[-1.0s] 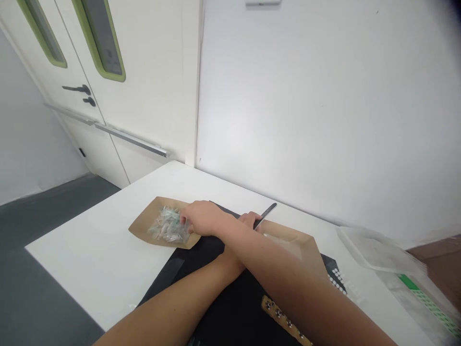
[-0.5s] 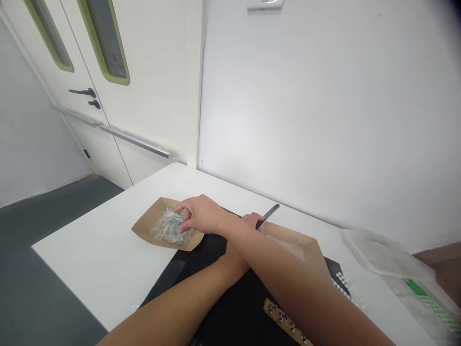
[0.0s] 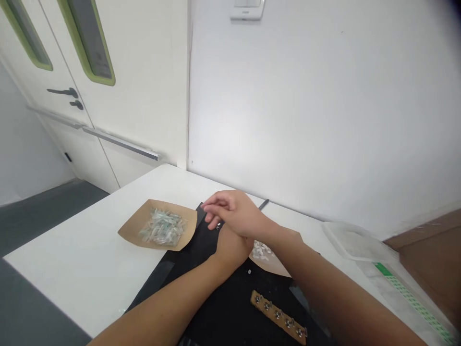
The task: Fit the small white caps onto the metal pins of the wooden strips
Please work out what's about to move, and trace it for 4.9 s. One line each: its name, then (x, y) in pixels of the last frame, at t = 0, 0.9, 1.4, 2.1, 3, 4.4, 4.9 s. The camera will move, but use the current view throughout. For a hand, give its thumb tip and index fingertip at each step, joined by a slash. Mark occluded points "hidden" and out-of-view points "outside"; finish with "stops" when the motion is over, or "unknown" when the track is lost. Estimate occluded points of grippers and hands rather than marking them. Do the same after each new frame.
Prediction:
black nail file: (257, 228) (284, 250) (292, 257) (273, 229) (299, 256) (261, 224) (284, 237)
clear artificial nail tip: (204, 207) (309, 258) (308, 263) (332, 254) (304, 266) (399, 251) (345, 260)
right hand: (207, 209)/(202, 211) (313, 253)/(311, 267) (312, 260)/(310, 264) (342, 256)/(332, 251) (306, 275)/(300, 248) (404, 253)/(388, 253) (349, 260)/(345, 266)

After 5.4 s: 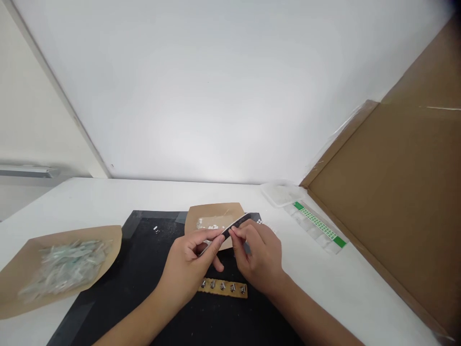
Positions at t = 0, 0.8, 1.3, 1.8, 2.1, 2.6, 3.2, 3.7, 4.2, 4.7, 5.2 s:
black nail file: (228, 232) (219, 233) (216, 233) (215, 229) (211, 230) (213, 228) (213, 226) (219, 231) stops
clear artificial nail tip: (231, 230) (224, 232) (222, 232) (225, 219) (217, 229) (219, 229) (227, 231) (228, 229) (225, 233) (226, 232) (227, 230)
left hand: (225, 237)/(226, 233) (219, 237)/(228, 232) (215, 236)/(225, 228) (212, 232)/(221, 229) (211, 232)/(220, 229) (211, 231)/(219, 227) (212, 231)/(217, 225) (217, 237)/(223, 225) (218, 239)/(225, 230) stops
right hand: (235, 231)/(236, 240) (230, 230)/(234, 245) (228, 227)/(234, 243) (224, 225)/(229, 240) (222, 227)/(228, 243) (224, 225)/(227, 236) (228, 233)/(233, 230) (233, 234)/(234, 239) (232, 235)/(229, 239) (230, 230)/(231, 232) (231, 229)/(232, 238)

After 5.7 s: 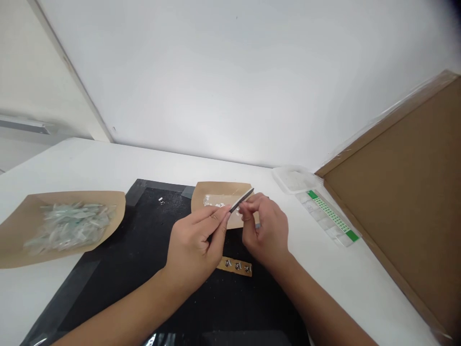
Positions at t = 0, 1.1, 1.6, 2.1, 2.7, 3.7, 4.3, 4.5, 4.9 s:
clear artificial nail tip: (241, 206) (235, 204) (241, 199) (232, 209) (238, 201) (233, 208) (231, 213) (240, 201) (241, 200)

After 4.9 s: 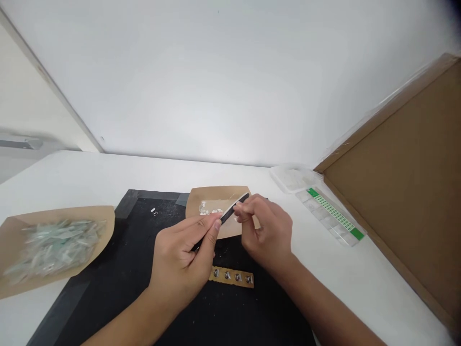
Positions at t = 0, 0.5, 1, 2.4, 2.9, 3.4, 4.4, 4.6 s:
black nail file: (222, 220) (216, 213) (219, 214) (229, 220) (233, 220) (211, 205) stops
clear artificial nail tip: (236, 208) (234, 216) (231, 226) (233, 235) (233, 232) (235, 221) (233, 219) (230, 219)
left hand: (216, 224)/(226, 222) (213, 218)/(219, 211) (215, 221)/(220, 212) (230, 233)/(231, 239) (224, 231)/(223, 234) (212, 209)/(211, 210) (198, 210)/(209, 208) (200, 212)/(219, 197)
right hand: (236, 211)/(236, 228) (236, 217)/(238, 218) (236, 225)/(235, 233) (242, 239)/(238, 248) (241, 234)/(241, 246) (240, 221)/(244, 229) (238, 217)/(240, 223) (234, 219)/(234, 223)

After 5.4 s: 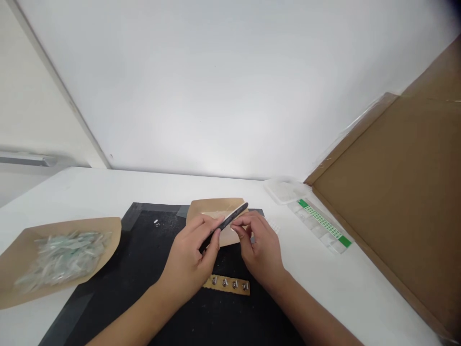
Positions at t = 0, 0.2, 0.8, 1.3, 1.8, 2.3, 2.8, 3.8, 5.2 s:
left hand: (218, 231)/(229, 217) (219, 234)/(231, 219) (222, 234)/(232, 221) (222, 234)/(232, 224) (219, 235)/(230, 224) (222, 236)/(231, 225) (221, 237)/(231, 228) stops
right hand: (237, 223)/(234, 227) (237, 223)/(233, 226) (237, 226)/(234, 221) (239, 224)/(238, 231) (242, 221)/(242, 232) (241, 222)/(242, 230) (239, 221)/(240, 232) (232, 221)/(235, 236) (231, 218)/(234, 232)

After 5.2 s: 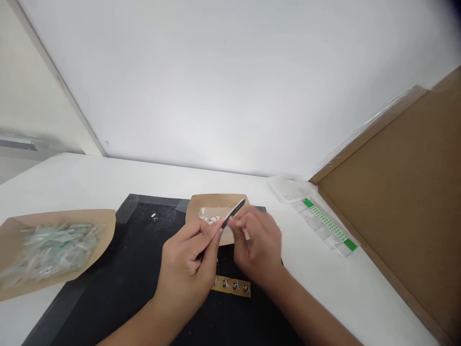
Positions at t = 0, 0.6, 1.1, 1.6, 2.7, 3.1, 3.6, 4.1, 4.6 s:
black nail file: (222, 227) (223, 222) (219, 216) (224, 225) (231, 233) (231, 233) (232, 234) (203, 203) (204, 204)
clear artificial nail tip: (230, 220) (237, 218) (237, 232) (235, 239) (240, 240) (235, 240) (235, 240) (224, 255) (203, 279)
left hand: (220, 231)/(233, 230) (217, 228)/(229, 216) (212, 229)/(228, 221) (219, 241)/(232, 236) (231, 242)/(241, 243) (231, 241)/(240, 244) (232, 242)/(241, 248) (205, 216)/(207, 218) (205, 215)/(206, 221)
right hand: (236, 217)/(239, 233) (240, 218)/(240, 228) (241, 232)/(245, 239) (250, 245)/(242, 248) (244, 244)/(243, 251) (237, 240)/(238, 237) (234, 244)/(237, 242) (218, 265)/(228, 252) (192, 294)/(212, 273)

